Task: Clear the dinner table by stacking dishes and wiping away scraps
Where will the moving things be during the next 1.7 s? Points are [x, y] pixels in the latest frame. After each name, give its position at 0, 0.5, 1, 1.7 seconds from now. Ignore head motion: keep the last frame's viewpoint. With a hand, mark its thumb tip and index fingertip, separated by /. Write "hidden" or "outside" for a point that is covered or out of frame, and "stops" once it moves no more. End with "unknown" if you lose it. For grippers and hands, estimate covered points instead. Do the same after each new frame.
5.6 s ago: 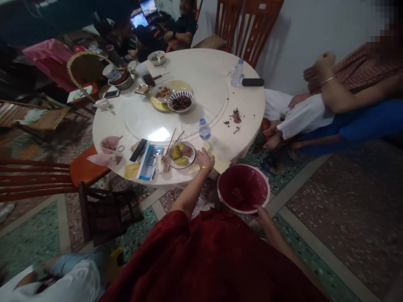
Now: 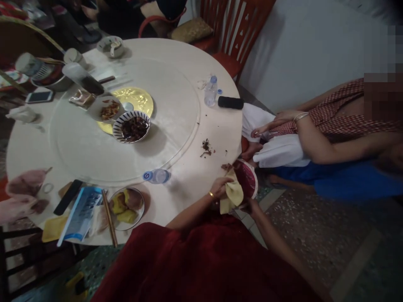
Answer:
yellow wiping cloth: [232, 192] [204, 154] [245, 186] [211, 128]
left hand: [231, 185]/[233, 182] [199, 143]/[201, 144] [249, 174]/[250, 177] [204, 122]/[207, 121]

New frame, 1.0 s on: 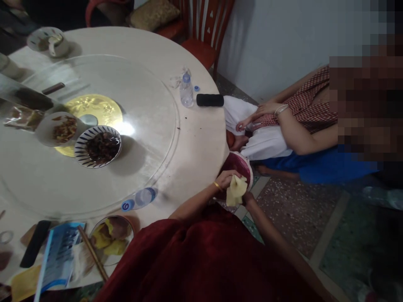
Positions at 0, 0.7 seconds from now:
yellow wiping cloth: [236, 190] [193, 132]
left hand: [238, 177]/[240, 179] [185, 126]/[187, 124]

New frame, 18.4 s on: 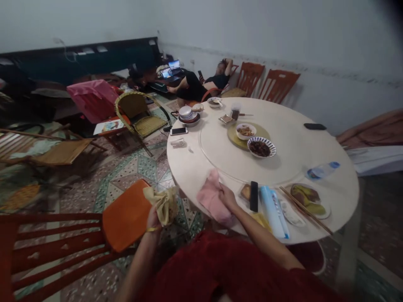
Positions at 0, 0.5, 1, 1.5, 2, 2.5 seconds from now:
yellow wiping cloth: [163, 204] [173, 167] [180, 142] [180, 128] [178, 127] [185, 129]
right hand: [223, 193]/[219, 185] [221, 184]/[221, 181] [199, 157]/[203, 158] [177, 126]/[180, 129] [180, 123]/[181, 125] [186, 126]/[188, 129]

